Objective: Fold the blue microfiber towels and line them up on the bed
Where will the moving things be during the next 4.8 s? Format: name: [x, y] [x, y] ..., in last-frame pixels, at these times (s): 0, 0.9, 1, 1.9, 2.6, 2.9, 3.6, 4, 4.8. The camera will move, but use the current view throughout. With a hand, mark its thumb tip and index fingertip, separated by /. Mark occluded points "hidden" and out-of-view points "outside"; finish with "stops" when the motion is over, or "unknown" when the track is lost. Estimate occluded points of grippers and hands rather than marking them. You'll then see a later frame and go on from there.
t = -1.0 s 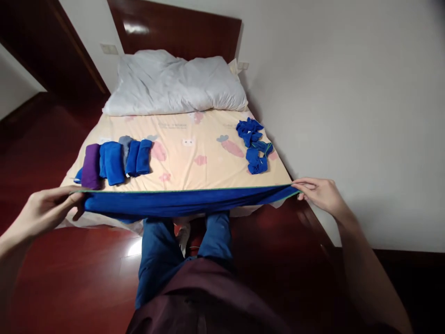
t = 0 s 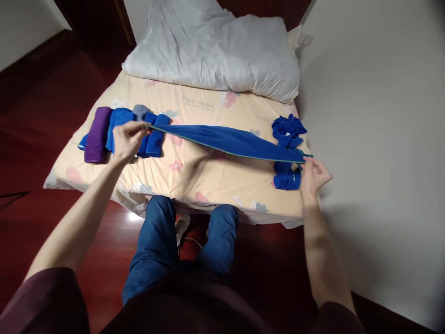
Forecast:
blue microfiber towel with green trim: [228, 142] [213, 164] stops
left hand: [149, 126]/[148, 127] [156, 187]/[162, 185] unknown

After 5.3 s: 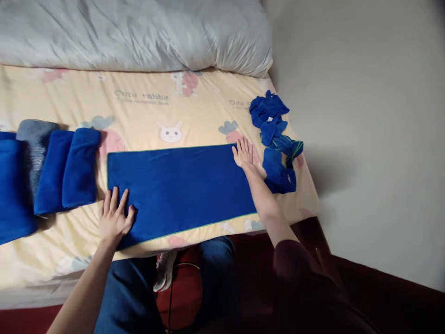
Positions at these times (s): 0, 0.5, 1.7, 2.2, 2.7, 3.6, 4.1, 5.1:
blue microfiber towel with green trim: [182, 190] [182, 190] [182, 190] [182, 190] [182, 190] [192, 188] [191, 187] [209, 218]
left hand: [133, 207]/[127, 188] [134, 207]/[127, 191] [117, 263]/[131, 244] [113, 271]/[125, 258] [167, 172]/[172, 170] [192, 151]/[189, 145] [188, 146]/[186, 140] unknown
right hand: [233, 149]/[237, 141] [245, 184]/[249, 172] [191, 241]/[194, 225] [186, 241]/[190, 220] [189, 240]/[192, 221] [191, 236]/[193, 220] [192, 240]/[193, 224] [295, 227]/[281, 204]

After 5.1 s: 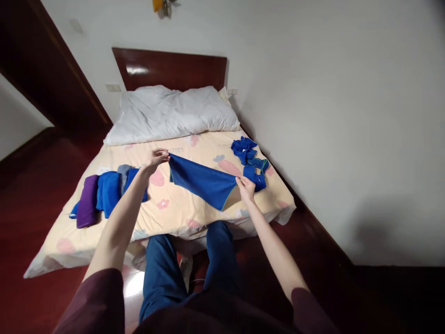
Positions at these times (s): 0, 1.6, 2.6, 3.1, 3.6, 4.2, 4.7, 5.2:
blue microfiber towel with green trim: [205, 183] [199, 187] [195, 193] [196, 195] [197, 199] [196, 199] [196, 192] [196, 190]
right hand: [235, 176]/[235, 176] [230, 160]/[235, 159] [220, 205]/[226, 206] [218, 197]/[221, 198] [218, 178]/[218, 180] [217, 177]/[217, 179] [215, 170]/[216, 169] [210, 177]/[212, 171]

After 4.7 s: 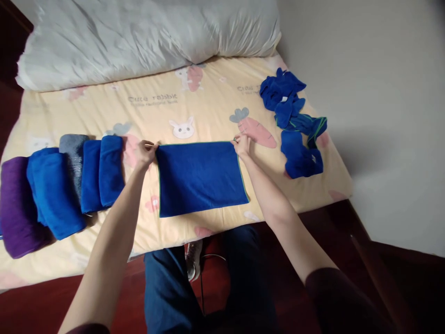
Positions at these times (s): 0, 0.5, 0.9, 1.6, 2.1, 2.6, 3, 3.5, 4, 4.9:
left hand: [156, 145]/[154, 145] [176, 159]/[170, 148] [187, 183]/[183, 167] [180, 218]/[174, 199] [166, 217]/[177, 203] [163, 234]/[172, 217] [162, 229]/[169, 216] [161, 225]/[165, 216] [159, 219]/[160, 217] [158, 218]/[159, 216]
right hand: [230, 138]/[232, 137] [223, 153]/[226, 142] [217, 180]/[218, 164] [236, 200]/[237, 183] [243, 205]/[233, 197] [253, 209]/[241, 200] [248, 203]/[239, 199] [246, 200]/[243, 195] [247, 195]/[246, 194] [247, 191]/[247, 194]

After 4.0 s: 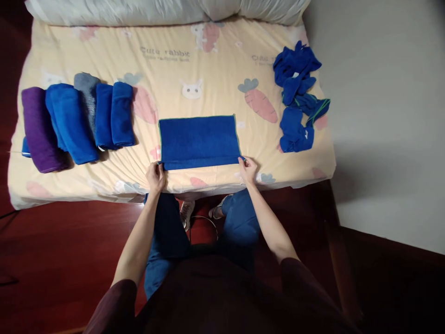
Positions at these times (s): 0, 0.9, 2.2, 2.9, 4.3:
left hand: [160, 164]/[161, 164] [160, 163]/[161, 163] [167, 170]/[168, 159] [160, 171]/[163, 160] [157, 167]/[159, 164]

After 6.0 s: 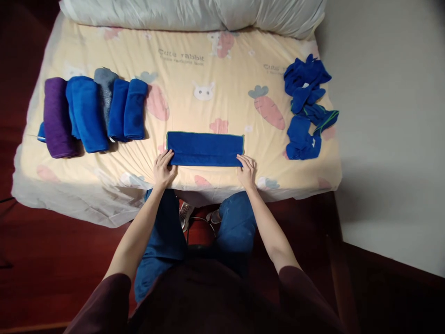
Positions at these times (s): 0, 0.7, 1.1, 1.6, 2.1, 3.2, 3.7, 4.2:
left hand: [175, 165]/[175, 153] [167, 165]/[170, 154] [165, 159]/[163, 153] unknown
right hand: [241, 167]/[235, 158] [245, 163]/[243, 157] [245, 160]/[249, 155] [246, 160]/[248, 156] [246, 160]/[249, 157] [244, 165]/[238, 155] [242, 160]/[240, 158] [240, 151]/[243, 149]

